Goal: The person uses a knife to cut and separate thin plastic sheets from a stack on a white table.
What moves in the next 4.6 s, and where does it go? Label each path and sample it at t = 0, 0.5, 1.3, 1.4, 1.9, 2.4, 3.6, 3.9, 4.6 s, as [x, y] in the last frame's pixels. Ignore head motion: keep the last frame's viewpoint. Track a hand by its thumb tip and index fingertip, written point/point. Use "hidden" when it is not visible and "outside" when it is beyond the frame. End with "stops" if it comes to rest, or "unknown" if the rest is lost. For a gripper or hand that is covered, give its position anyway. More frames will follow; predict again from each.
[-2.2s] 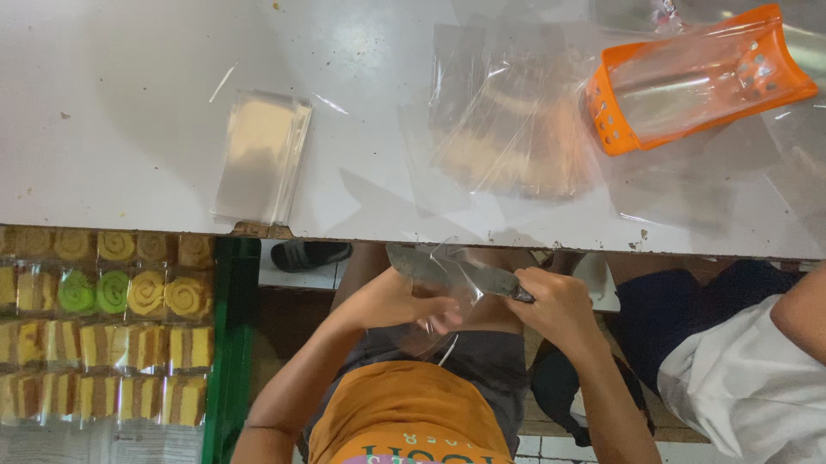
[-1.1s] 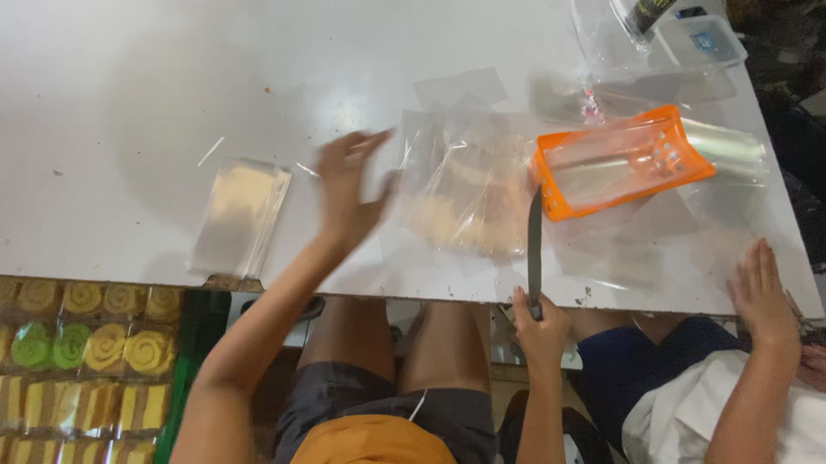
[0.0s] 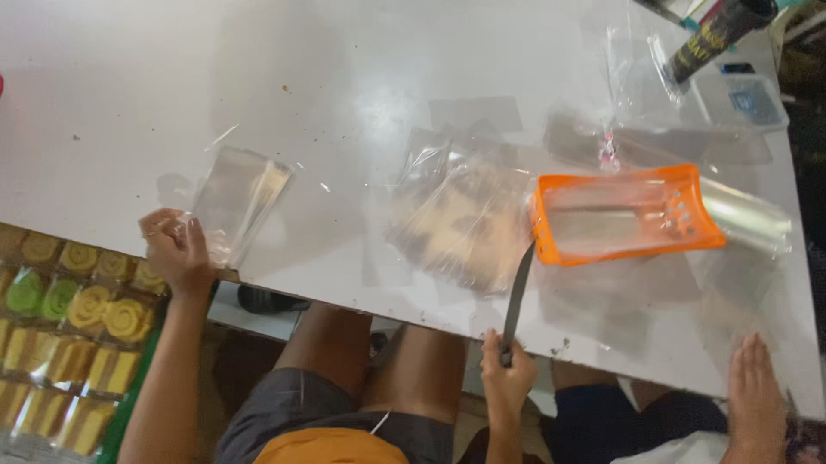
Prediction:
kitchen knife with dark handle: [516, 305] [517, 311] [533, 304] [532, 301] [427, 329] [399, 339] [383, 302] stops
clear plastic sheet: [213, 219] [212, 216] [162, 208] [78, 228] [288, 210] [294, 233] [341, 290] [335, 299] [345, 333]
left hand: [188, 217]/[178, 218] [178, 224]/[183, 222] [174, 230]/[169, 223] [175, 233]/[163, 222] [295, 225]/[305, 216] [294, 228]/[295, 199] [357, 309]/[324, 325] [348, 309]/[361, 315] [355, 318]/[339, 331]
right hand: [491, 333]/[482, 353] [495, 334]/[488, 358] [500, 321]/[491, 337] [496, 322]/[485, 336] [401, 369]/[399, 376] [396, 383]/[414, 411] [388, 347]/[403, 339] [395, 356]/[398, 347] [388, 359]/[406, 364]

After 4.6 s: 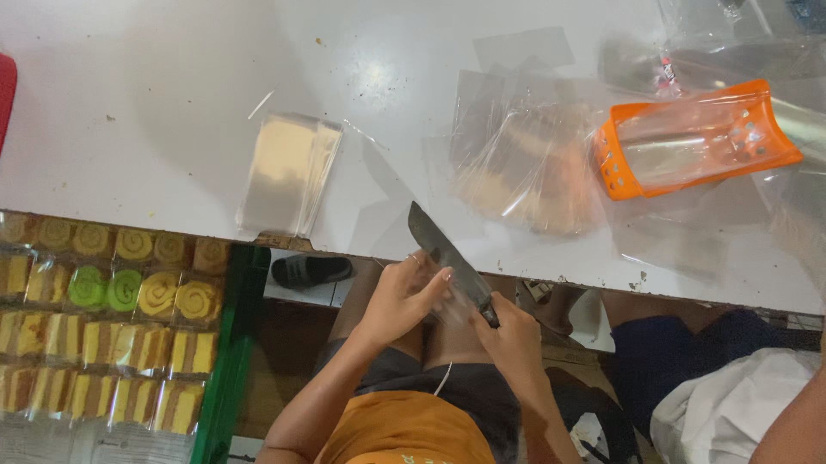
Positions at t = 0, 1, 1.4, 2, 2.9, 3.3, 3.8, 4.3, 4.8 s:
kitchen knife with dark handle: [452, 263] [522, 256] [525, 218] [452, 323] [473, 271] [462, 273] [618, 271] [532, 242] [515, 257]
clear plastic sheet: [441, 286] [441, 276] [464, 293] [413, 202] [449, 279] [449, 283] [381, 303] [457, 304] [432, 307]
left hand: [450, 271]/[434, 285] [406, 273]/[397, 204] [459, 335]/[447, 337] [432, 213]/[441, 223] [470, 297]/[480, 293] [458, 277]/[445, 301] [354, 256]/[379, 256] [468, 308]/[429, 315] [440, 265]/[455, 262]
right hand: [469, 310]/[484, 314] [465, 331]/[469, 291] [483, 295]/[485, 289] [468, 360]/[485, 382] [481, 315]/[485, 310] [477, 314]/[482, 303] [589, 316]/[594, 336] [472, 297]/[473, 298] [490, 306]/[485, 313]

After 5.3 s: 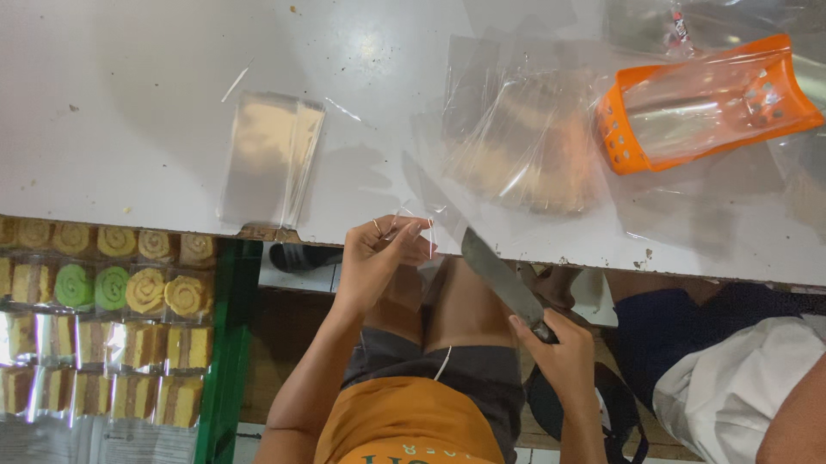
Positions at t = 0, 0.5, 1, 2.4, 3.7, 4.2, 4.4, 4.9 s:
kitchen knife with dark handle: [506, 285] [492, 301] [495, 283] [511, 294] [502, 291] [487, 287] [501, 291] [521, 241]
clear plastic sheet: [423, 232] [425, 246] [436, 271] [442, 285] [441, 284] [437, 288] [444, 295] [470, 273]
left hand: [417, 225]/[429, 227] [417, 225]/[429, 224] [437, 253]/[449, 249] [428, 258]/[445, 255] [441, 276]/[447, 277] [446, 281]/[445, 289] [434, 291]/[438, 291] [473, 287]/[461, 262]
right hand: [514, 324]/[539, 341] [509, 331]/[524, 338] [513, 317]/[540, 334] [532, 330]/[546, 332] [520, 320]/[540, 330] [508, 319]/[530, 328] [537, 319]/[557, 315] [470, 279]/[473, 307]

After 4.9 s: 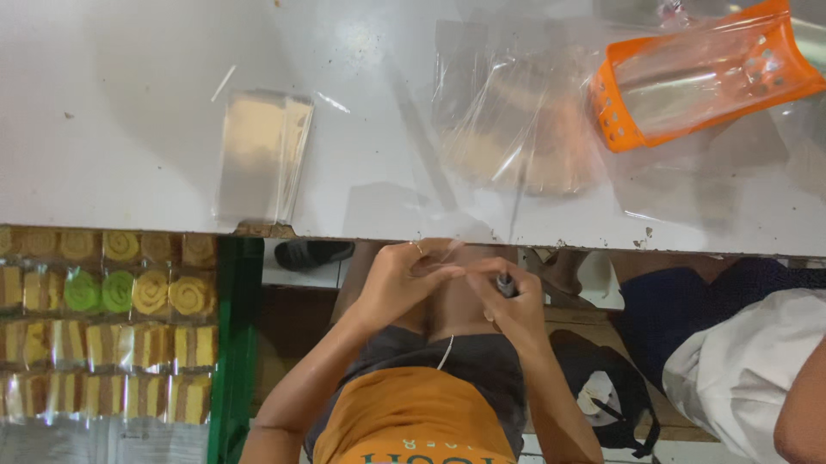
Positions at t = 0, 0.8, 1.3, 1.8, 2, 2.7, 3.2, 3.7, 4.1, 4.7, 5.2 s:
kitchen knife with dark handle: [515, 226] [575, 9] [575, 46] [612, 191] [613, 190] [479, 196] [482, 259] [452, 291] [463, 259] [453, 242] [456, 243]
clear plastic sheet: [458, 258] [504, 124] [494, 132] [494, 132] [494, 132] hidden hidden hidden hidden hidden hidden
clear plastic sheet: hidden hidden hidden [261, 156] [262, 156] [419, 259] [383, 205] [384, 189] [422, 235] [411, 234] [432, 259]
left hand: [469, 274]/[456, 250] [464, 69]/[467, 50] [472, 97]/[471, 60] [250, 155]/[237, 157] [265, 157]/[241, 155] [400, 240]/[420, 234] [389, 201]/[393, 209] [388, 193]/[394, 203] [438, 242]/[440, 241] [443, 251]/[441, 259] [450, 246]/[458, 248]
right hand: [465, 267]/[470, 294] [537, 101]/[545, 97] [549, 128]/[576, 98] [556, 230]/[542, 227] [553, 230]/[541, 227] [431, 272]/[437, 268] [481, 311]/[480, 321] [468, 326]/[477, 339] [476, 302]/[494, 324] [473, 301]/[477, 292] [478, 299]/[487, 291]

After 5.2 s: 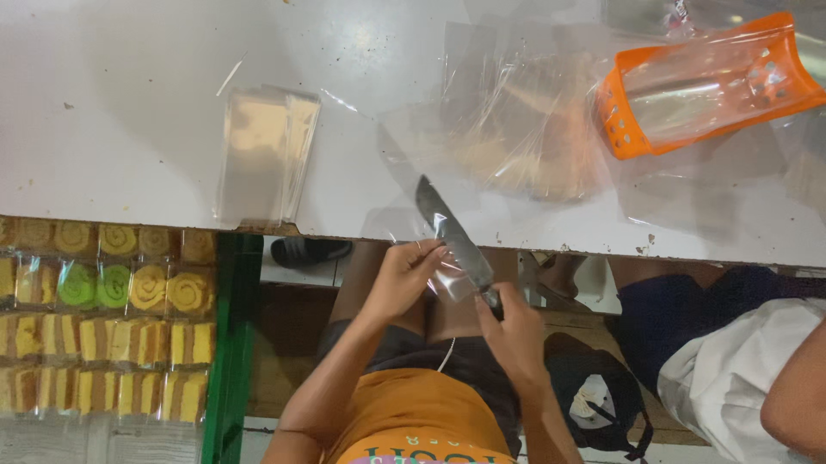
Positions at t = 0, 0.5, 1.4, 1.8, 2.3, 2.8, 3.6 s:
kitchen knife with dark handle: [458, 245] [459, 246] [613, 185] [435, 261] [527, 201] [472, 257] [446, 271]
clear plastic sheet: [436, 260] [442, 259] [387, 274] [452, 252] [454, 281] [407, 164] [390, 163]
left hand: [454, 248]/[462, 250] [458, 262]/[440, 295] [372, 274]/[387, 306] [457, 274]/[410, 205] [456, 310]/[460, 305] [403, 172]/[415, 168] [404, 167]/[415, 168]
right hand: [479, 301]/[487, 293] [491, 291]/[500, 291] [616, 241]/[615, 251] [434, 287]/[452, 258] [486, 267]/[485, 269] [485, 301]/[468, 304] [469, 311]/[481, 301]

